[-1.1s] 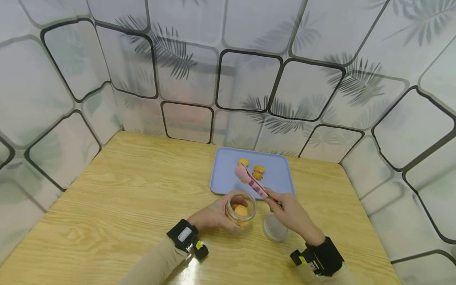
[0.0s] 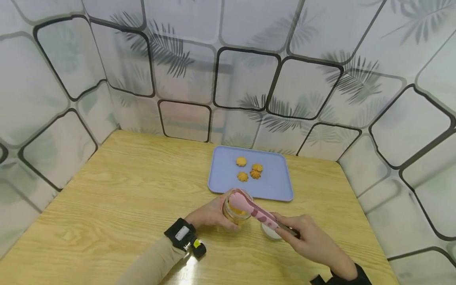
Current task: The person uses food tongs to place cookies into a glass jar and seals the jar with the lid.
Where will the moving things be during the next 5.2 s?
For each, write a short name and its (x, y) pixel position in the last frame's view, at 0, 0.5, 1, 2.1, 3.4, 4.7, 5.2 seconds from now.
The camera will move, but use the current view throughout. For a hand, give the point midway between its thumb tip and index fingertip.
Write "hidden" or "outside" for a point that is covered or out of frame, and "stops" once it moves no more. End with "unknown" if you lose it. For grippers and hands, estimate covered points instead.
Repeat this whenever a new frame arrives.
pink food tongs: (264, 216) (270, 194) (260, 176) (258, 173) (259, 213) (254, 184) (256, 187)
golden cookie: (237, 199) (239, 209) (239, 209) (239, 209) hidden hidden hidden
golden cookie: (241, 162) (241, 162) (241, 162) (248, 161) (238, 189) (240, 209) (240, 209)
right hand: (271, 221) (277, 204) (264, 181) (264, 180) (265, 221) (263, 191) (262, 193)

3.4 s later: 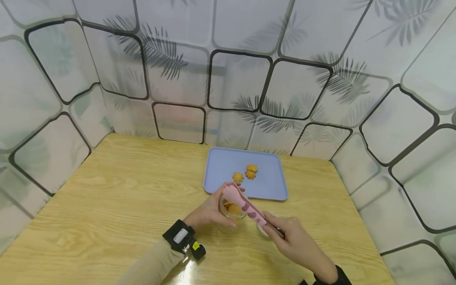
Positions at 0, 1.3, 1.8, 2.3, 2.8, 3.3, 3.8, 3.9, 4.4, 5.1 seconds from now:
pink food tongs: (254, 212) (249, 183) (251, 187) (251, 186) (255, 187) (234, 187) (228, 185) (229, 185) (245, 188) (262, 208)
golden cookie: (232, 188) (235, 208) stops
golden cookie: (238, 177) (238, 177) (240, 178) (240, 176) (216, 185) (216, 185) (214, 182) (213, 181) (220, 175) (228, 190)
right hand: (260, 219) (258, 190) (257, 192) (259, 194) (259, 196) (245, 196) (240, 196) (241, 195) (253, 194) (274, 215)

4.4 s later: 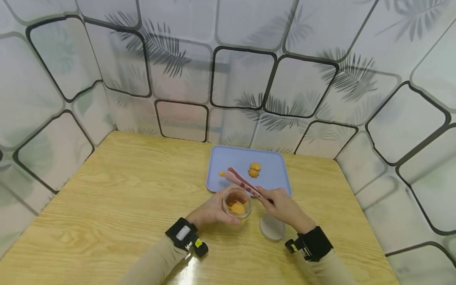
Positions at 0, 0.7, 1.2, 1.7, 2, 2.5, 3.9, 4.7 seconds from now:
pink food tongs: (248, 187) (266, 208) (268, 215) (264, 213) (276, 190) (267, 183) (271, 189) (270, 219)
golden cookie: (223, 173) (231, 189) (232, 203) (232, 205) (232, 205) (232, 205) (232, 205) hidden
golden brown cookie: (254, 173) (254, 173) (254, 173) (254, 173) (254, 173) (255, 172) (248, 169) (237, 195)
right hand: (256, 193) (277, 216) (279, 224) (275, 220) (284, 201) (273, 190) (278, 199) (280, 230)

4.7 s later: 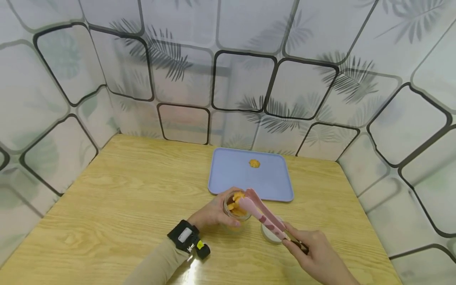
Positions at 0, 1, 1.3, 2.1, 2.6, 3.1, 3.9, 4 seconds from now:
pink food tongs: (271, 221) (273, 220) (279, 194) (264, 170) (264, 172) (264, 178) (269, 188) (269, 189)
golden brown cookie: (239, 196) (238, 208) (238, 208) hidden hidden hidden hidden hidden
golden cookie: (254, 164) (254, 164) (254, 164) (256, 163) (257, 165) (256, 170) (256, 183) (256, 185)
right hand: (281, 232) (281, 228) (286, 205) (268, 180) (269, 183) (271, 184) (275, 200) (275, 202)

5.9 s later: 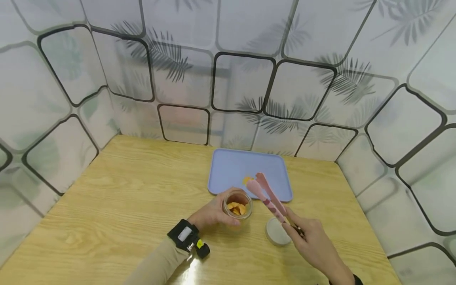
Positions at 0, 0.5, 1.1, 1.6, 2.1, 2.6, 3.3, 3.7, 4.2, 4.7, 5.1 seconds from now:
pink food tongs: (274, 203) (272, 212) (269, 210) (269, 211) (298, 201) (312, 197) (310, 204) stops
round white jar lid: (279, 231) (279, 231) (279, 231) (279, 231) (279, 231) (279, 231) (279, 231) (275, 227) (265, 202) (241, 204) (236, 206)
golden cookie: (247, 181) (147, 193) stops
right hand: (282, 213) (279, 223) (277, 222) (277, 222) (303, 209) (313, 208) (287, 212) (267, 222) (258, 198) (235, 203) (229, 206)

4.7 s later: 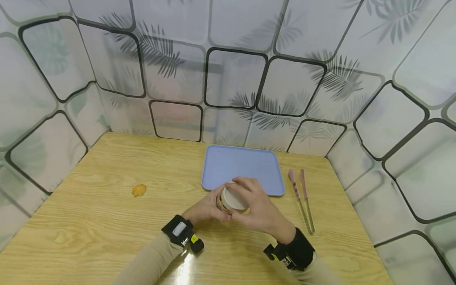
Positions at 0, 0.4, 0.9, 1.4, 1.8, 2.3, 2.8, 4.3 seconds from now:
right hand: (229, 198) (223, 201) (224, 204) (222, 199) (222, 207) (231, 208) (225, 203) (222, 189)

